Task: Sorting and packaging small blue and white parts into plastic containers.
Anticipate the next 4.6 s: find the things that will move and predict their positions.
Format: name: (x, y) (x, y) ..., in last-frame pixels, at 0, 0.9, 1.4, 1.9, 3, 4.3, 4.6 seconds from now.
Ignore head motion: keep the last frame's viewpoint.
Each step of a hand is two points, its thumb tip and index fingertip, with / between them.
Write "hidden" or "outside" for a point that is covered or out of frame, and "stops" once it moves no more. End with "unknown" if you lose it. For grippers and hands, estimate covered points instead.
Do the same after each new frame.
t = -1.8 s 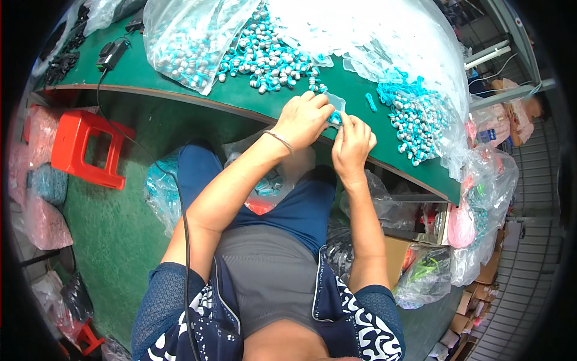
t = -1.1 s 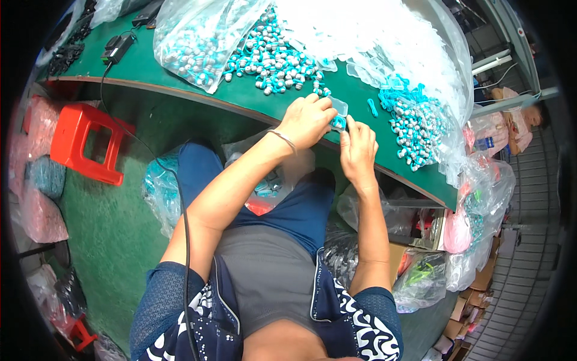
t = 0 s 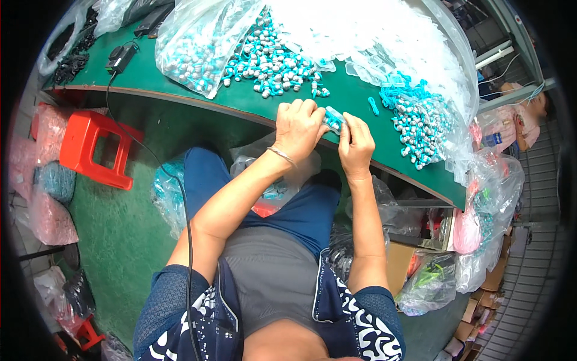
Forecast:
clear hinged plastic case: (334, 120) (330, 128) (333, 134) (330, 130) hidden hidden hidden
left hand: (325, 129)/(324, 112) (320, 139)/(326, 118) (323, 138)/(329, 124) (321, 133)/(322, 120) (272, 190)/(275, 187) (319, 117)/(329, 109) (324, 128)/(329, 117)
right hand: (344, 124)/(346, 114) (328, 141)/(340, 127) (332, 139)/(341, 130) (331, 136)/(338, 122) (324, 72)/(327, 64) (365, 127)/(361, 121) (350, 128)/(355, 123)

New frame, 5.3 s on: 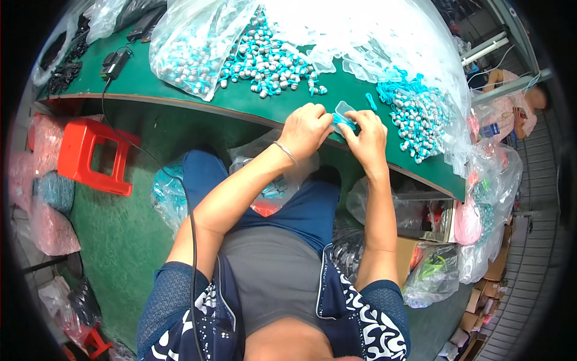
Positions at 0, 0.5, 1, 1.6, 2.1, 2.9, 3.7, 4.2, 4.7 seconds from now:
blue and gray earplug: hidden hidden hidden (313, 113) (314, 112) (337, 120) hidden hidden hidden
blue and gray earplug: hidden hidden hidden (369, 131) (350, 127) (343, 128) (346, 129) hidden hidden
left hand: (330, 130)/(328, 123) (326, 128)/(328, 119) (318, 116)/(320, 109) (311, 110)/(318, 106) (309, 114)/(311, 107) (336, 125)/(334, 120) (335, 124)/(337, 118) (332, 128)/(339, 107) (335, 125)/(340, 111)
right hand: (343, 126)/(347, 118) (357, 121)/(360, 118) (395, 126)/(396, 124) (370, 135)/(372, 132) (351, 133)/(355, 131) (345, 129)/(347, 127) (346, 129)/(350, 129) (354, 115)/(356, 107) (344, 134)/(349, 120)

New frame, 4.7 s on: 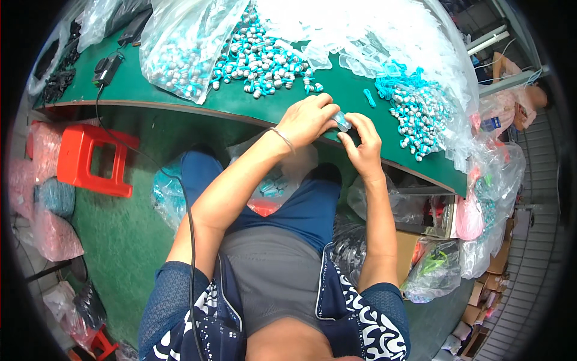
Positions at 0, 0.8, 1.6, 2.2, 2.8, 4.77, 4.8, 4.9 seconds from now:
clear hinged plastic case: (340, 121) (328, 162) hidden hidden hidden hidden hidden hidden
clear hinged plastic case: hidden (352, 66) (341, 111) (341, 110) stops
coiled blue cord: (369, 97) (369, 97) (369, 97) (369, 97) (369, 97) (343, 113) (343, 113) hidden
left hand: (333, 123)/(337, 109) (321, 169)/(321, 156) (277, 187)/(279, 184) (315, 90)/(322, 83) (318, 103)/(328, 95) (329, 112)/(331, 105) (333, 114)/(335, 106) (334, 113)/(337, 108)
right hand: (342, 132)/(347, 117) (351, 80)/(353, 70) (359, 113)/(350, 106) (333, 120)/(341, 121) (371, 100)/(372, 96) (360, 120)/(362, 115) (356, 119)/(357, 115) (351, 119)/(352, 115)

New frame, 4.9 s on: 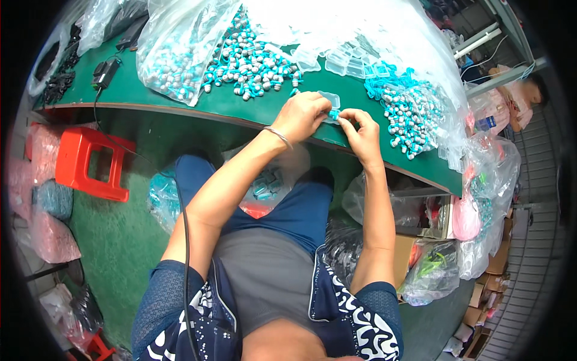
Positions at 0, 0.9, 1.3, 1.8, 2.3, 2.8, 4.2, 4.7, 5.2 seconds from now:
clear hinged plastic case: (330, 108) (331, 108) (333, 118) (332, 119) (324, 159) hidden hidden hidden hidden
large clear bag of plastic cases: (359, 31) (359, 31) (359, 31) (359, 31) (359, 31) (359, 31) (336, 39) (320, 50) (329, 40)
left hand: (323, 115)/(326, 109) (323, 126)/(324, 108) (328, 123)/(328, 108) (328, 120)/(320, 115) (316, 164)/(315, 152) (264, 193)/(261, 184) (362, 128)/(363, 124) (361, 134)/(364, 130) (363, 133)/(365, 130)
right hand: (340, 120)/(341, 116) (334, 100)/(335, 91) (335, 125)/(338, 113) (329, 126)/(327, 114) (334, 102)/(333, 98) (326, 99)/(326, 97) (408, 54)/(420, 51) (420, 62)/(433, 71) (397, 45)/(397, 54)

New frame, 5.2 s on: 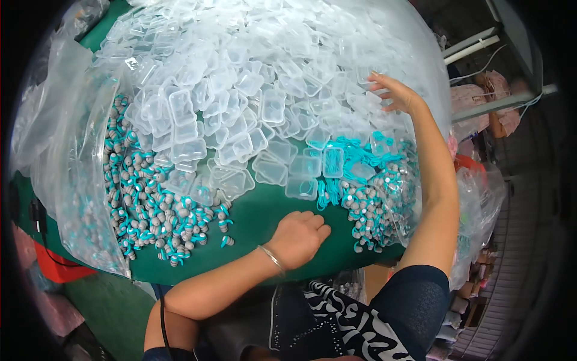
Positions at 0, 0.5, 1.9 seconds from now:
large clear bag of plastic cases: (275, 77) (275, 84) (290, 80)
left hand: (320, 238)/(324, 233) (318, 247)/(324, 238) (325, 257)/(323, 252)
right hand: (369, 77)/(368, 81) (378, 77)/(390, 71) (346, 101)/(357, 90)

